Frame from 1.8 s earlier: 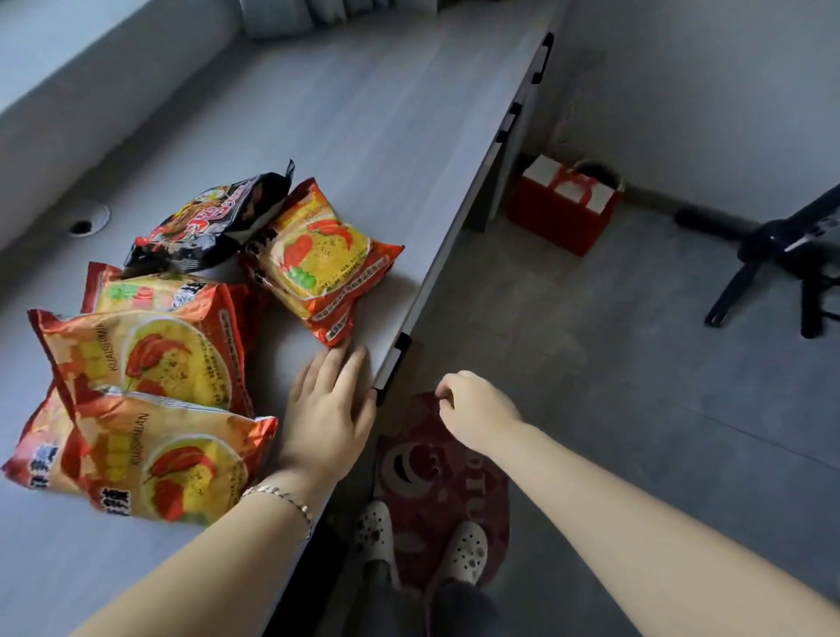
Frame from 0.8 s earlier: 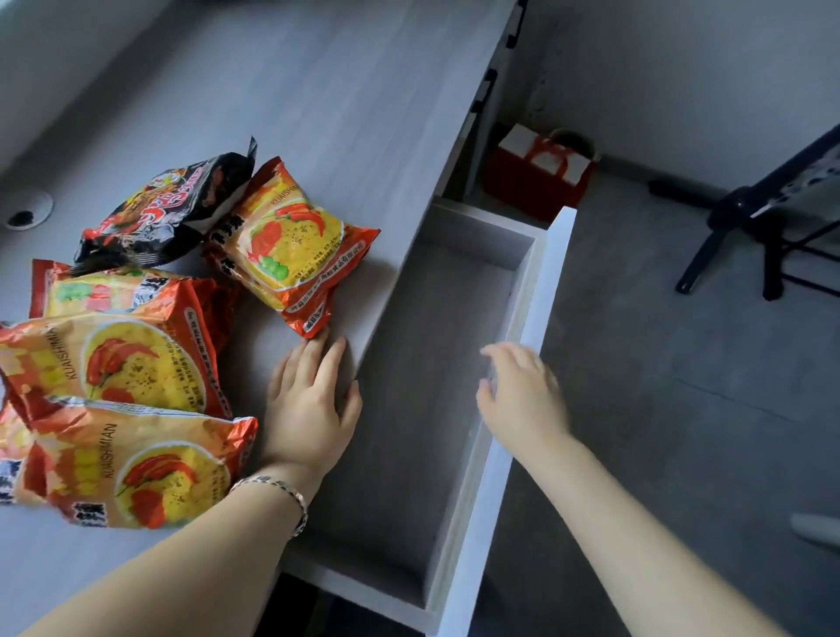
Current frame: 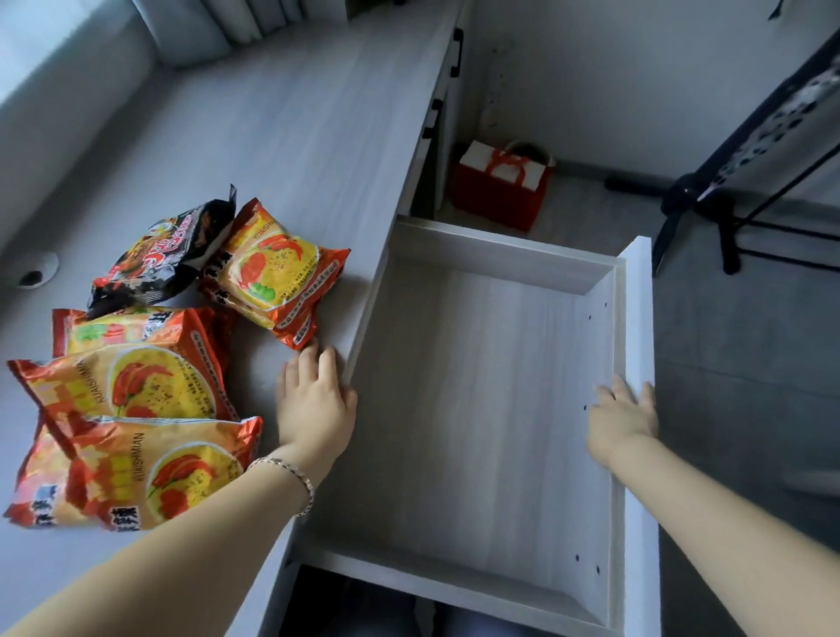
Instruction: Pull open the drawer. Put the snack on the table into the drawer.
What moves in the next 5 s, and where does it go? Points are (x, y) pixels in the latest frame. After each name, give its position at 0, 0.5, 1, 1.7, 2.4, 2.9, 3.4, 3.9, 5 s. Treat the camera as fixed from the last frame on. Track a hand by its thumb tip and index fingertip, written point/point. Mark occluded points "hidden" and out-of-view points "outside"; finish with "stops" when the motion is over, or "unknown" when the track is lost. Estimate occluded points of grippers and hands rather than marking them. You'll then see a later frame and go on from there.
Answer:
grey wooden drawer: (479, 420) (483, 392) stops
orange noodle packet: (276, 272) (265, 269) (319, 272) (515, 404) (519, 387) stops
orange noodle packet: (131, 385) (131, 385) (132, 379) (441, 433) (381, 456) stops
orange noodle packet: hidden hidden (275, 292) (275, 292) (273, 290) (348, 327) (495, 431) (492, 464) (492, 464)
orange noodle packet: (160, 473) (160, 473) (160, 473) (160, 473) (212, 481) (239, 438) (413, 442) (364, 453) (364, 453)
orange noodle packet: (125, 328) (125, 328) (125, 328) (125, 328) (125, 328) (125, 328) (125, 328) (142, 354) (484, 398)
orange noodle packet: (46, 483) (46, 483) (46, 483) (46, 483) (46, 483) (46, 483) (46, 483) (46, 483) (373, 435)
left hand: (343, 389)/(329, 361) (214, 314)/(139, 272) (207, 340)/(172, 335) (435, 363)/(410, 372) (283, 458)/(271, 375) (308, 402)/(269, 349) (409, 415)/(371, 392) (139, 360)/(75, 331) (392, 407)/(336, 384)
right hand: (604, 435)/(592, 406) (254, 301)/(283, 210) (311, 332)/(350, 249) (495, 436)/(533, 402) (279, 335)/(304, 260) (338, 383)/(378, 304) (477, 435)/(502, 413) (248, 339)/(267, 335) (492, 405)/(511, 412)

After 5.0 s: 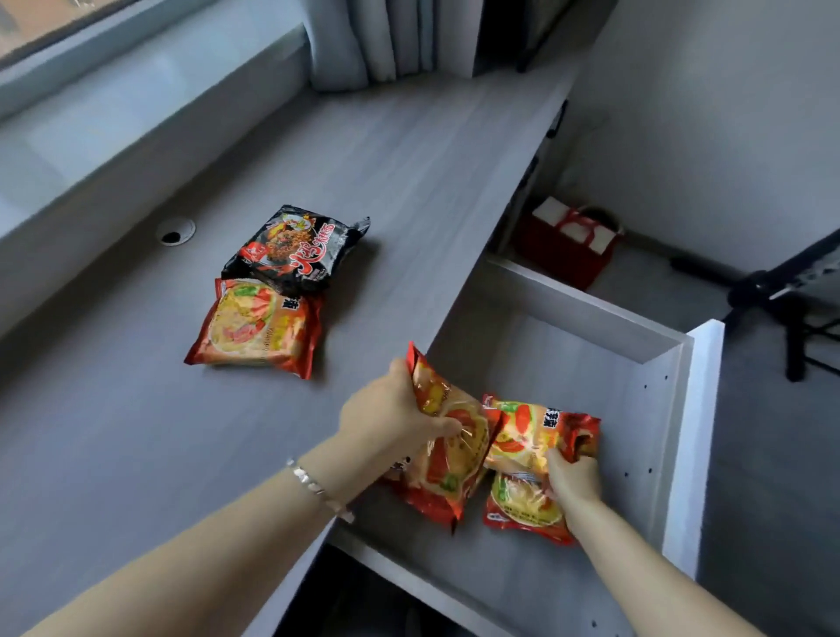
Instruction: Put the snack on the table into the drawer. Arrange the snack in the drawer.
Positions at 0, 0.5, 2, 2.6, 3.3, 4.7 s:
orange noodle packet: (529, 506) (529, 506) (529, 506) (529, 506) (529, 506) (521, 488)
orange noodle packet: (538, 437) (541, 405) stops
orange noodle packet: (444, 440) (439, 466) hidden (431, 446) (507, 326) (507, 326)
orange noodle packet: (257, 326) (257, 326) (502, 444) (540, 410) (482, 471) (414, 500)
left hand: (464, 420)/(415, 387) (399, 349)/(392, 326) (472, 489)/(532, 381) (440, 443)/(436, 472) (439, 401)/(427, 388) (423, 494)/(394, 434)
right hand: (541, 447)/(555, 459) (478, 363)/(474, 353) (506, 397)/(516, 368) (554, 418)/(550, 420) (490, 493)/(509, 451) (520, 472)/(544, 464)

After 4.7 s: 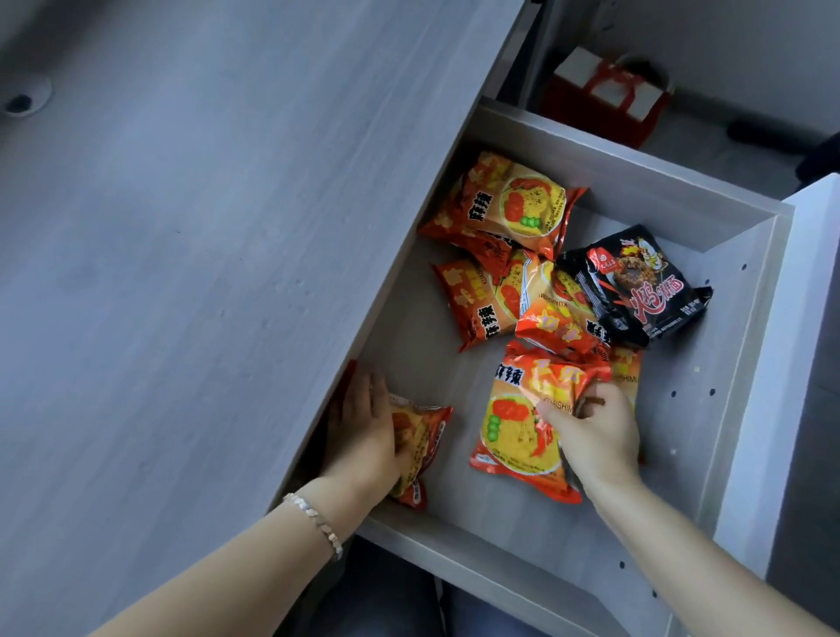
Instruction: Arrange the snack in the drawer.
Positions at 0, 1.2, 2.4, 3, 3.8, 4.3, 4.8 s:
orange noodle packet: (622, 381) (622, 381) (622, 381) (622, 381) (583, 429) (511, 493) (520, 500)
orange noodle packet: (488, 297) (488, 297) (439, 332) (415, 350) (425, 349) stops
orange noodle packet: (535, 420) (398, 453) (401, 452) (396, 456) (396, 456) (386, 444) (389, 442)
orange noodle packet: (562, 315) (562, 315) (562, 315) (562, 315) (562, 315) (562, 315) (544, 303)
left hand: (413, 429)/(372, 360) (424, 417)/(411, 396) (420, 412)/(376, 340) (427, 385)/(409, 354) (446, 384)/(457, 335) (436, 429)/(433, 387) (437, 419)/(432, 384)
right hand: (535, 400)/(567, 389) (434, 393)/(424, 398) (449, 353)/(437, 344) (431, 376)/(452, 356) (521, 460)/(603, 389) (454, 485)/(474, 429) (542, 329)/(551, 326)

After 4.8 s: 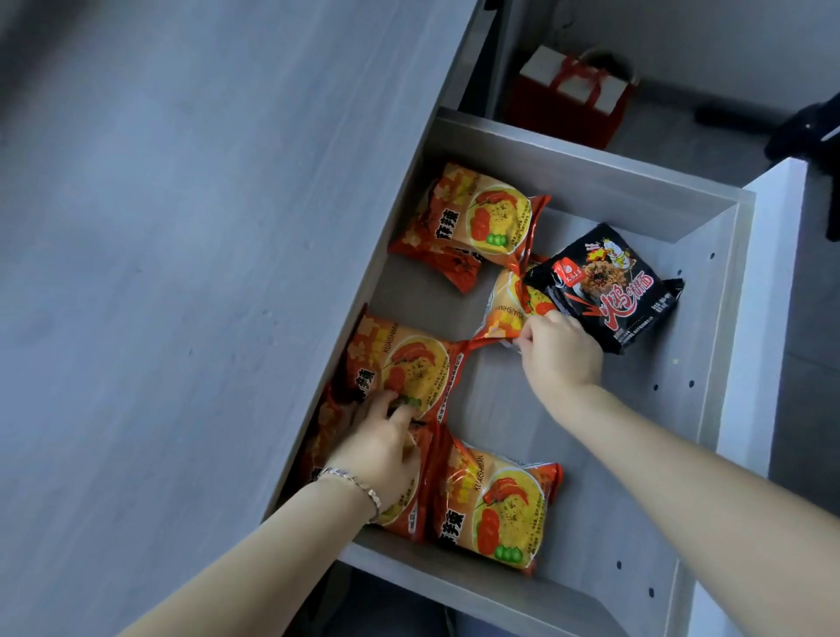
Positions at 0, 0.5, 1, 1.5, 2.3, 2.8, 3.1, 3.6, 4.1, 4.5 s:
orange noodle packet: (436, 250) (436, 250) (436, 250) (436, 250) (436, 250) (436, 250) (436, 250) (448, 211) (489, 280) (525, 400)
orange noodle packet: (518, 309) (500, 439) (490, 526) (501, 497) stops
orange noodle packet: (486, 217) (486, 217) (486, 217) (486, 217) (410, 338) (411, 350) (409, 356) (412, 358) (404, 351) (404, 351)
left hand: (422, 434)/(415, 399) (496, 427)/(490, 373) (484, 514)/(484, 441) (440, 375)/(430, 339) (392, 392)/(356, 320) (421, 387)/(392, 341) (440, 395)/(418, 311) (454, 403)/(434, 318) (484, 282)/(438, 257) (523, 379)/(522, 345)
right hand: (521, 333)/(530, 329) (514, 393)/(509, 369) (491, 475)/(480, 466) (498, 294)/(506, 268) (419, 385)/(411, 372) (425, 342)/(421, 315) (432, 335)/(419, 328) (459, 266)/(471, 255) (488, 335)/(504, 334) (531, 389)/(540, 364)

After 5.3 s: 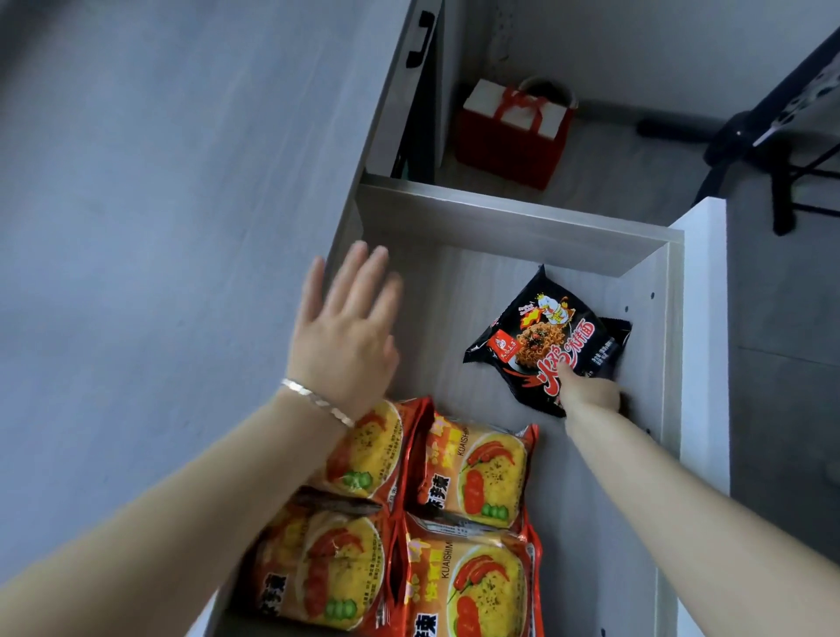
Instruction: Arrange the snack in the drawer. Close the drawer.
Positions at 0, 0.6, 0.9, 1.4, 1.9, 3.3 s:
grey wooden drawer: (492, 440) (492, 440) (492, 440) (492, 440) (468, 436) (318, 367)
black noodle packet: (547, 341) (381, 329) (384, 338) (376, 331) (376, 331) hidden
left hand: (386, 338)/(393, 275) (322, 310)/(305, 243) (325, 308)/(306, 242) (327, 307)/(299, 240) (316, 312)/(306, 254) (284, 298)/(299, 248)
right hand: (561, 360)/(578, 388) (412, 343)/(412, 346) (413, 359)/(423, 356) (520, 333)/(509, 327) (664, 358)/(685, 357) (387, 351)/(364, 344)

